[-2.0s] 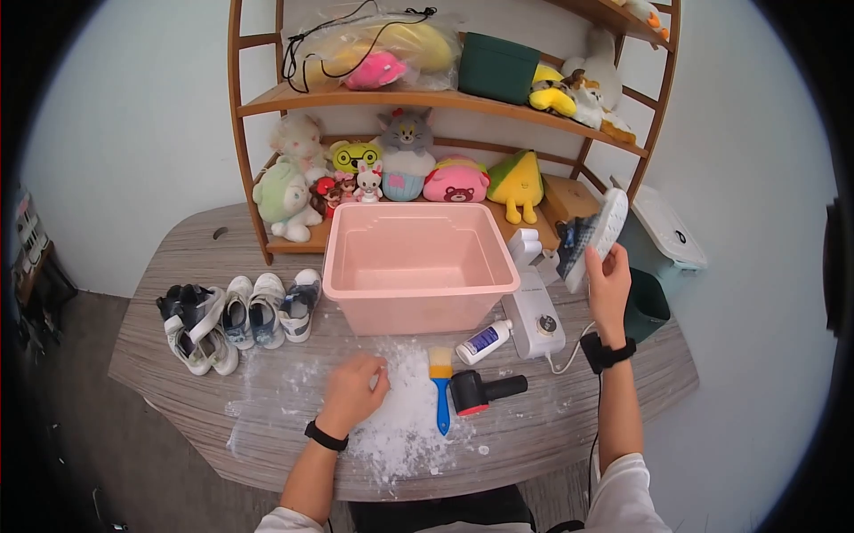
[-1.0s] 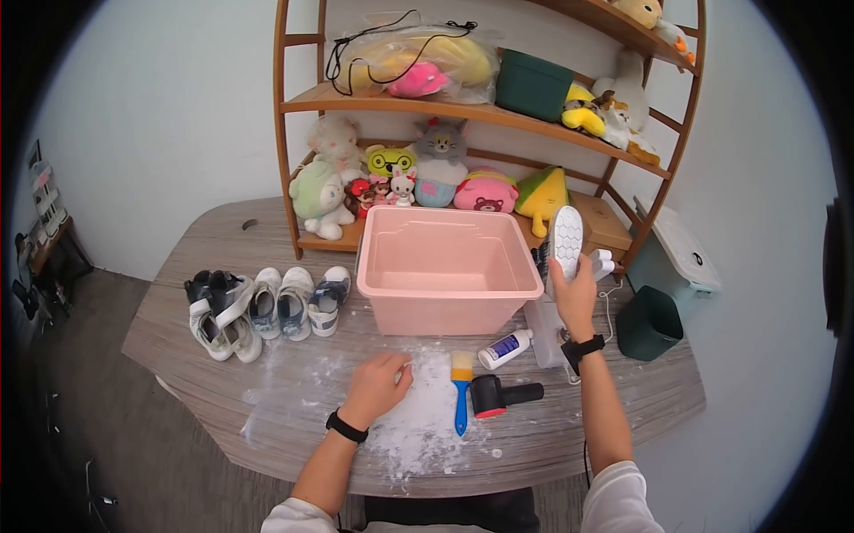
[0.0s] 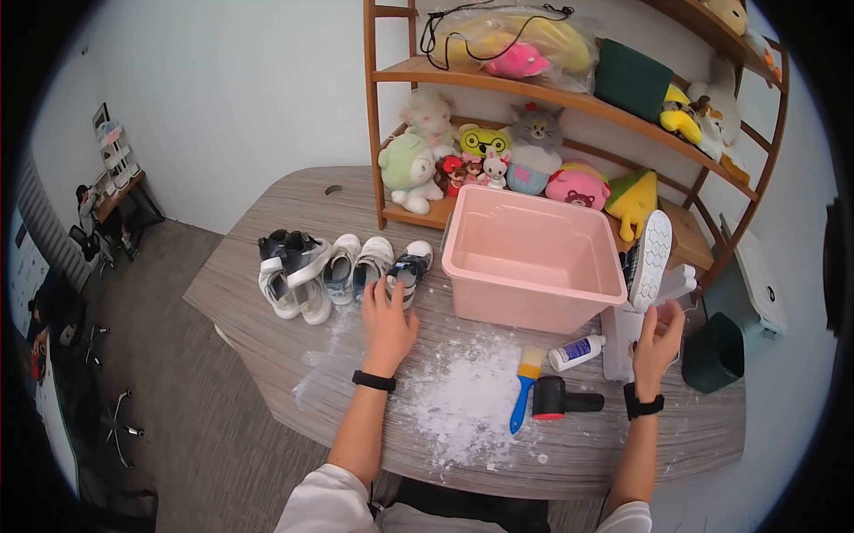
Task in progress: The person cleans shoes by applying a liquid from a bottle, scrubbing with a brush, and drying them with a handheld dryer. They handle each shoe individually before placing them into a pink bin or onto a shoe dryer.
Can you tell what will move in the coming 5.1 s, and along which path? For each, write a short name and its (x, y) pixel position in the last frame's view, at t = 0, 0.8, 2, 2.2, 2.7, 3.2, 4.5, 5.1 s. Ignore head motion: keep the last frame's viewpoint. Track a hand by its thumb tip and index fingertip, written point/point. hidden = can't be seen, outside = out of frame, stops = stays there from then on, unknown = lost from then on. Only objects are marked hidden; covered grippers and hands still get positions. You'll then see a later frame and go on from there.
dark checked sneaker with white sole: (410, 270) (435, 307) (527, 347) (537, 350) (535, 358) (524, 354) (530, 369) (510, 348)
left hand: (410, 313)/(401, 283) (436, 327)/(426, 318) (493, 392)/(496, 397) (496, 399)/(501, 405) (503, 404)/(511, 340) (501, 388)/(504, 335) (497, 394)/(510, 353) (480, 363)/(479, 335)
right hand: (650, 310)/(663, 302) (625, 363)/(630, 356) (526, 389)/(537, 361) (535, 387)/(545, 364) (542, 391)/(546, 377) (532, 396)/(531, 380) (534, 394)/(533, 385) (554, 373)/(559, 367)

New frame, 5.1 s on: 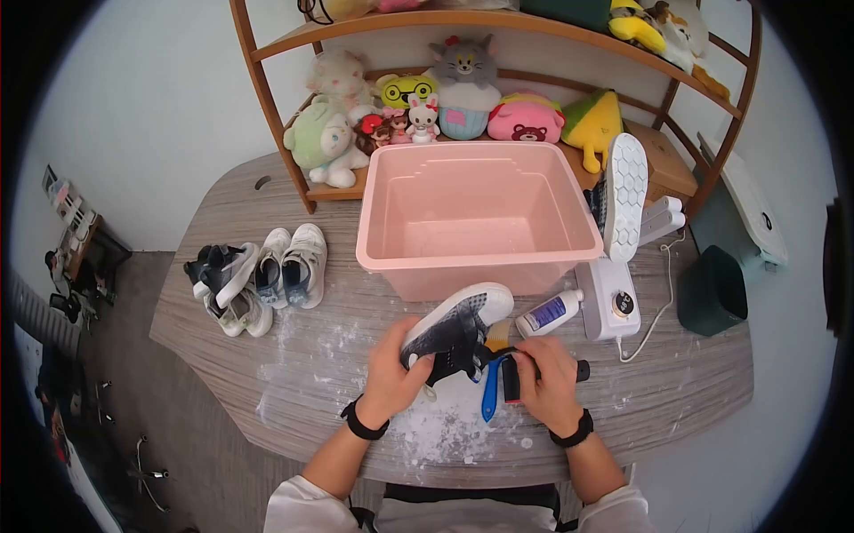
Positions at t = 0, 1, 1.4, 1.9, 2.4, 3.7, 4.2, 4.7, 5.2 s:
dark checked sneaker with white sole: (456, 334) (472, 340) (485, 345) (467, 348) (451, 334) (448, 331) (453, 334) stops
blue-handled brush: (492, 378) (492, 378) (492, 378) (492, 378) (485, 379) (505, 369) (503, 362) (499, 364) (508, 361)
left hand: (426, 355)/(420, 322) (441, 364)/(434, 320) (464, 400)/(464, 331) (444, 372)/(434, 326) (434, 354)/(419, 321) (423, 346)/(412, 306) (429, 345)/(421, 312) (432, 348)/(422, 313) (435, 349)/(421, 313)
right hand: (518, 354)/(522, 349) (527, 357)/(527, 347) (550, 335)/(537, 334) (539, 339)/(539, 333) (496, 402)/(483, 390) (538, 377)/(563, 361) (531, 366)/(548, 351) (531, 369)/(548, 354) (535, 362)/(554, 348)

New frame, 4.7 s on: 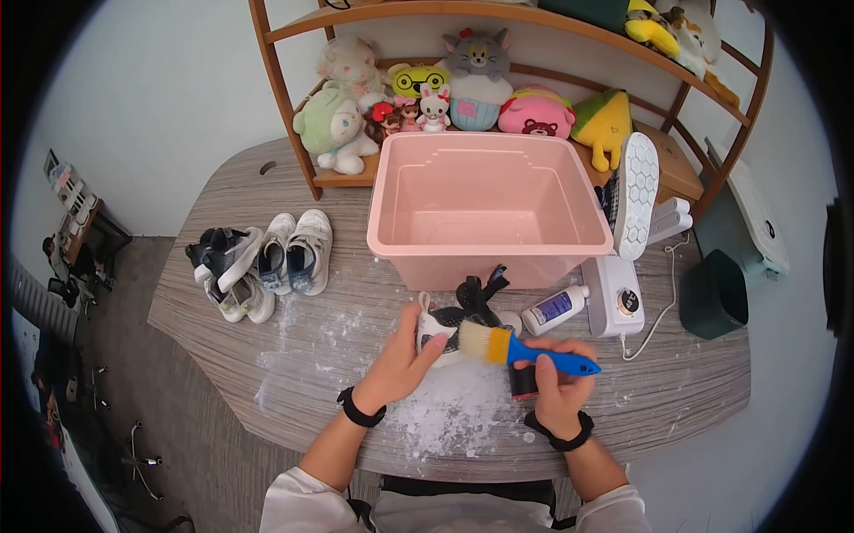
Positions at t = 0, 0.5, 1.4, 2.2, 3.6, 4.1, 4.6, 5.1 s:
blue-handled brush: (524, 352) (531, 350) (551, 337) (546, 328) (540, 331) (545, 333) (551, 342) (538, 339)
left hand: (439, 338)/(430, 303) (443, 340)/(430, 303) (434, 344)/(421, 310) (434, 342)/(430, 324) (447, 367)/(448, 318) (450, 373)/(452, 325) stops
right hand: (539, 362)/(557, 347) (544, 355)/(563, 341) (567, 332)/(579, 322) (555, 323)/(565, 313) (552, 333)/(568, 318) (559, 331)/(572, 318) (571, 344)/(588, 329) (554, 344)/(570, 332)

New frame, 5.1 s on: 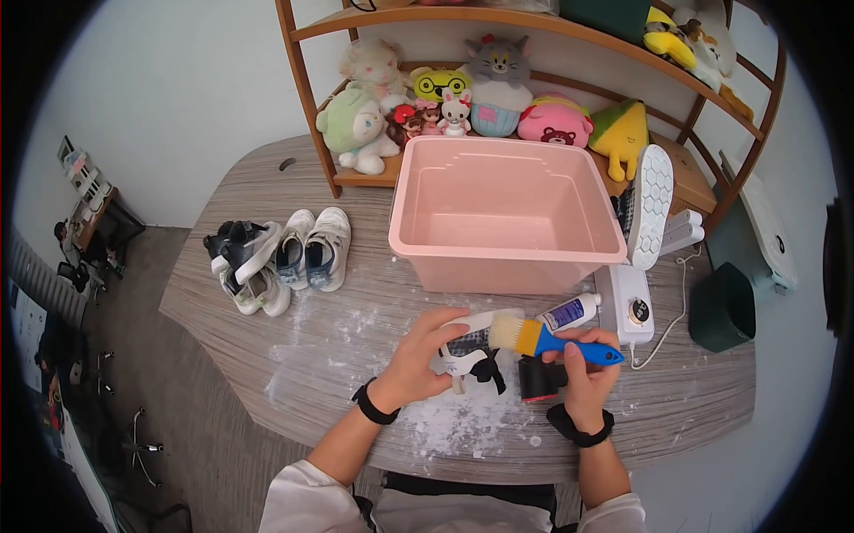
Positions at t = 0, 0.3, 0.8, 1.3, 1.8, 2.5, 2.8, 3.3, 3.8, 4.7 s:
dark checked sneaker with white sole: (474, 342) (458, 346) (443, 354) (449, 355) (444, 350) (445, 337) (440, 331) (462, 340) (462, 332) (462, 326)
blue-handled brush: (551, 342) (547, 346) (525, 375) (532, 372) (534, 366) (533, 355) (550, 344) (586, 332) (533, 337) (525, 330)
white bottle with blue label: (568, 313) (568, 313) (568, 313) (568, 313) (568, 313) (568, 313) (568, 313) (568, 313) (568, 313) (586, 310)
left hand: (464, 369)/(467, 328) (463, 361)/(440, 317) (463, 361)/(447, 332) (467, 363)/(452, 328) (463, 357)/(445, 326) (434, 340)/(422, 296) (435, 329)/(414, 291) (432, 317)/(423, 310) (444, 326)/(428, 299) (442, 330)/(423, 309)
right hand: (566, 349)/(582, 337) (564, 351)/(581, 338) (557, 381)/(572, 361) (555, 376)/(573, 359) (552, 370)/(572, 354) (546, 355)/(561, 341) (550, 344)/(558, 335) (571, 335)/(573, 325) (530, 344)/(525, 325) (539, 333)/(531, 322)

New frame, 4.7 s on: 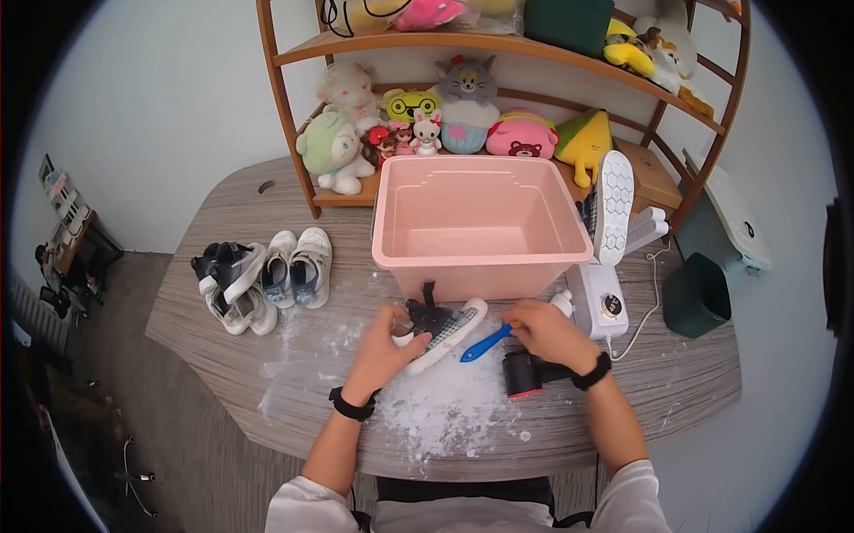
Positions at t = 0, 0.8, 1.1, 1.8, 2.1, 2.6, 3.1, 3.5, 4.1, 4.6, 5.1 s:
dark checked sneaker with white sole: (444, 332) (457, 338) (456, 338) (459, 343) (461, 343) (459, 341) (464, 337) (465, 336) (465, 336) (464, 337) (451, 337)
white bottle with blue label: (559, 306) (571, 317) (556, 318) (545, 318) (532, 342) (521, 357) (526, 344) (526, 353) (528, 349) (528, 356) (533, 366)
left hand: (426, 336)/(406, 319) (440, 355)/(422, 346) (440, 359)/(424, 358) (442, 359)/(427, 360) (443, 358)/(427, 360) (443, 356)/(427, 359) (451, 367)/(439, 357) (450, 369)/(446, 353) (453, 370)/(445, 354) (449, 372)/(441, 352) (447, 378)/(440, 356)
right hand: (518, 332)/(509, 323) (552, 331)/(557, 305) (542, 330)/(551, 304) (538, 330)/(546, 309) (518, 357)/(532, 328) (509, 371)/(513, 340) (512, 358)/(523, 327) (509, 371)/(516, 340) (513, 365)/(523, 335) (513, 375)/(519, 344) (519, 384)/(522, 354)

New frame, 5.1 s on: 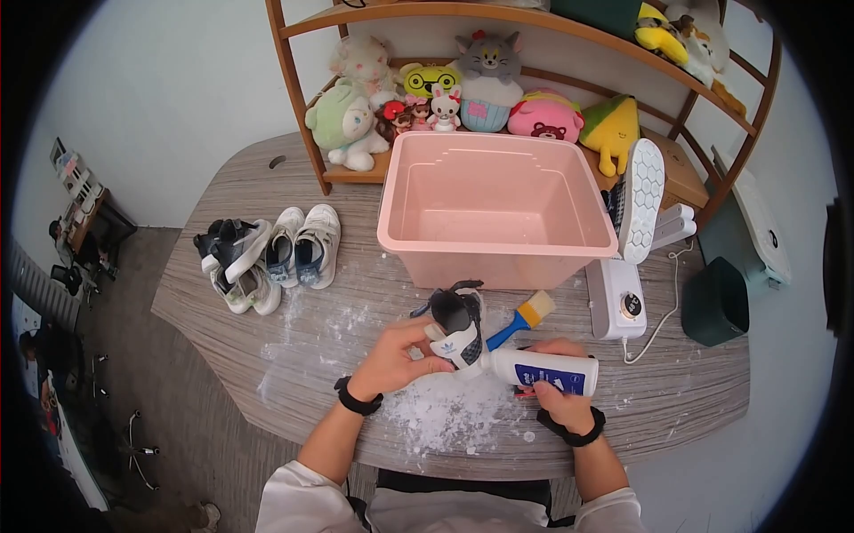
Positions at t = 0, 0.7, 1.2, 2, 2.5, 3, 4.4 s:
dark checked sneaker with white sole: (459, 329) (457, 330) (449, 330) (451, 327) (447, 327) (436, 333) (439, 341)
white bottle with blue label: (544, 370) (540, 390) (529, 396) (527, 387) (510, 406) (504, 413) (535, 380)
left hand: (452, 373)/(445, 348) (456, 371)/(452, 341) (454, 367)/(444, 343) (453, 364)/(446, 349) (448, 360)/(440, 349) (417, 336)/(427, 317) (446, 338)/(437, 340)
right hand: (528, 385)/(534, 352) (516, 402)/(534, 369) (508, 409)/(528, 381) (506, 396)/(528, 370) (491, 415)/(503, 398) (495, 414)/(499, 398) (517, 390)/(529, 359)

